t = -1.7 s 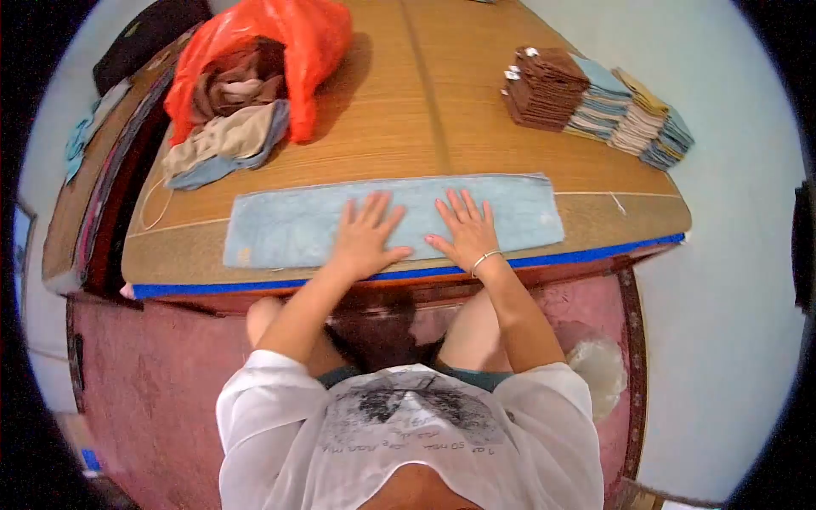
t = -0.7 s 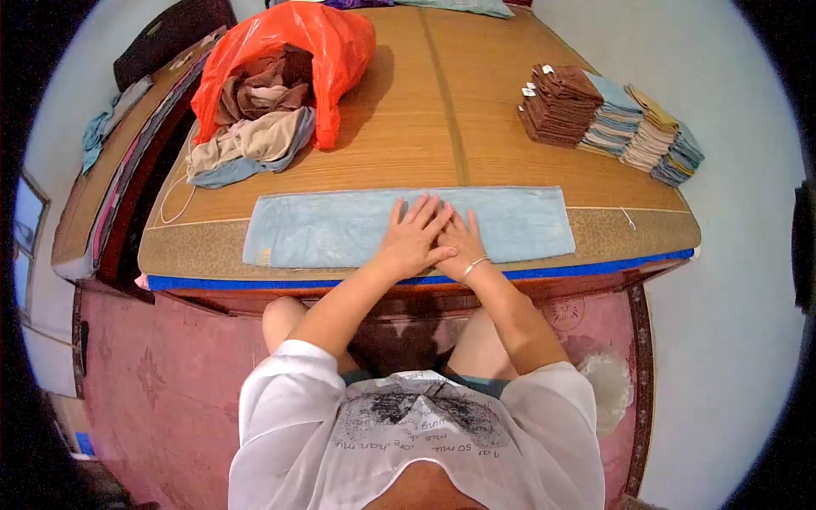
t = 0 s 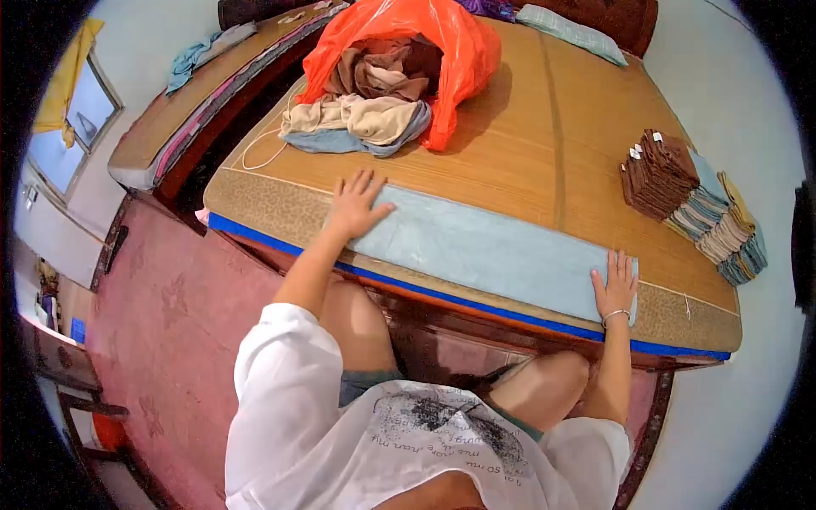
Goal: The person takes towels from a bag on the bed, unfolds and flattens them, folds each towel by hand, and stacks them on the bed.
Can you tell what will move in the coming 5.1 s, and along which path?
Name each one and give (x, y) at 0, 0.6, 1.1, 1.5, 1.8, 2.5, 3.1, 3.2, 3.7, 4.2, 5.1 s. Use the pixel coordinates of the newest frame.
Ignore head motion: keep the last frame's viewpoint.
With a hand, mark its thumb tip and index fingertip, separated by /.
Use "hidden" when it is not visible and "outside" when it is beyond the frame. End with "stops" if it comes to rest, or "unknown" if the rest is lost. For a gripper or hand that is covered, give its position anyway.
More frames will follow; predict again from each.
light blue towel with yellow emblem: (487, 252) (483, 254) (488, 253) (501, 257) (510, 258) (509, 257) (495, 252) (495, 252) (491, 253) (489, 251) (496, 255)
left hand: (390, 207)/(380, 176) (421, 251)/(419, 212) (405, 223)/(391, 184) (490, 268)/(490, 225) (487, 266)/(486, 225) (485, 266)/(485, 225) (485, 265)/(486, 225) (485, 264)/(486, 224) (428, 229)/(419, 192) (451, 235)/(443, 196) (450, 271)/(443, 219)
right hand: (593, 272)/(612, 253) (594, 272)/(613, 252) (593, 272)/(612, 252) (496, 286)/(511, 256) (573, 287)/(594, 263) (556, 271)/(577, 246) (502, 262)/(521, 229) (491, 268)/(507, 234) unknown

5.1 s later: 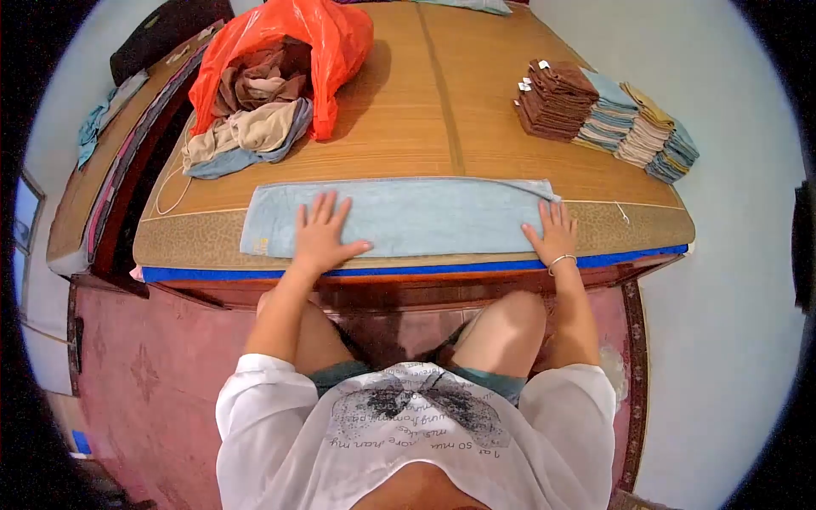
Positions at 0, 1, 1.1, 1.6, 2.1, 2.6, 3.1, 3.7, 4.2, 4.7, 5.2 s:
light blue towel with yellow emblem: (405, 218) (414, 217) (414, 216) (418, 213) (465, 207) (489, 215) (439, 216) (423, 222) stops
left hand: (365, 247)/(344, 200) (267, 206)/(251, 192) (262, 210)/(249, 200) (284, 188)/(286, 182) (387, 196)/(390, 192) (419, 203)/(407, 212) (359, 207)/(352, 200) (348, 258)/(336, 226) (340, 268)/(338, 235) (409, 231)/(397, 197) (377, 227)/(357, 193)
right hand: (522, 228)/(542, 201) (521, 199)/(539, 179) (521, 199)/(541, 179) (463, 189)/(467, 175) (494, 185)/(489, 171) (546, 201)/(548, 186) (512, 213)/(516, 193) (460, 214)/(465, 198) (457, 218)/(463, 197) (446, 220)/(454, 195) (465, 212)/(484, 187)

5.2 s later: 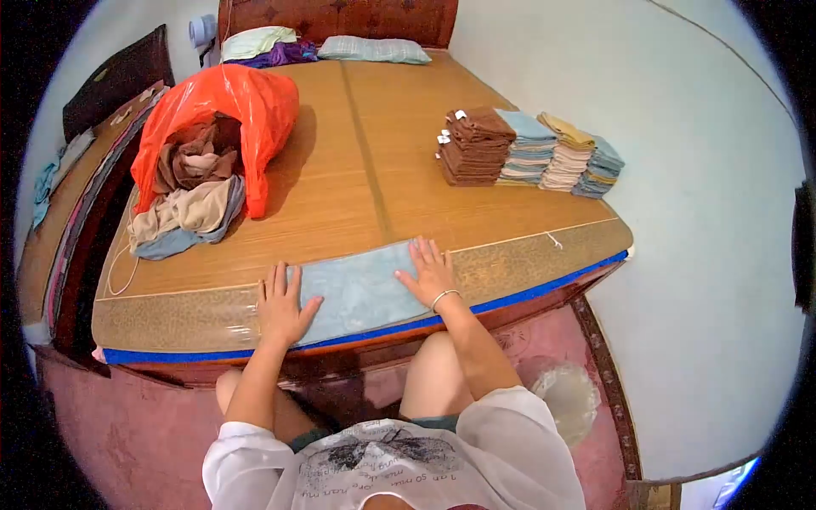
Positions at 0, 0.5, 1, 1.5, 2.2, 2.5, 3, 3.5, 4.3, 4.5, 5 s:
right hand: (398, 273)/(414, 245) (488, 156)/(490, 155) (478, 134)/(481, 126) (474, 139)/(476, 126) (466, 123)/(480, 117) (457, 119)/(473, 113) (434, 173)/(445, 147) (389, 285)/(404, 253) (398, 279)/(413, 249) (355, 289)/(363, 255) (391, 273)/(403, 244)

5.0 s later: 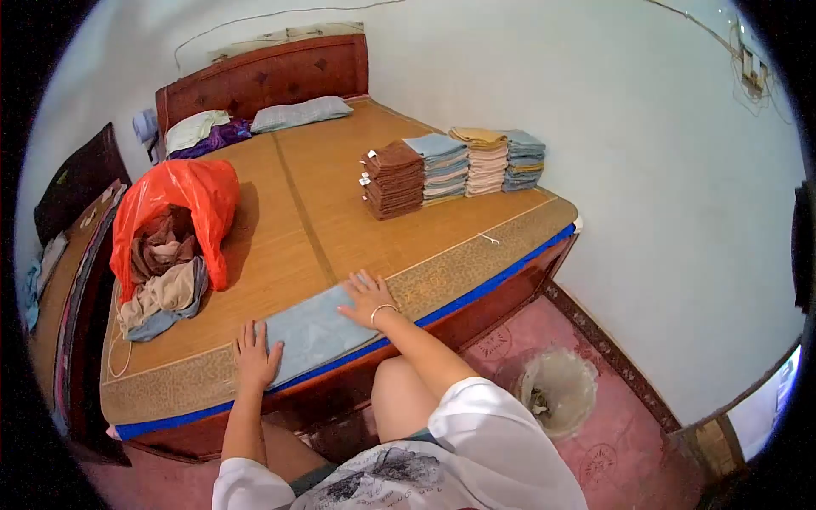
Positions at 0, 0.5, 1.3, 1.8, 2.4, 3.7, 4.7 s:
light blue towel with yellow emblem: (314, 331) (321, 329) (317, 333) (318, 327) (319, 330) (282, 337) (284, 340)
left hand: (280, 345)/(261, 324) (328, 341)/(308, 312) (338, 336)/(315, 306) (322, 340)/(299, 313) (337, 345)/(316, 316) (279, 309)/(287, 310) (261, 341)/(235, 321)
right hand: (339, 309)/(345, 282) (337, 324)/(341, 295) (339, 309)/(345, 280) (374, 315)/(390, 295) (383, 317)/(397, 310) (301, 350)/(289, 326) (331, 351)/(309, 331)

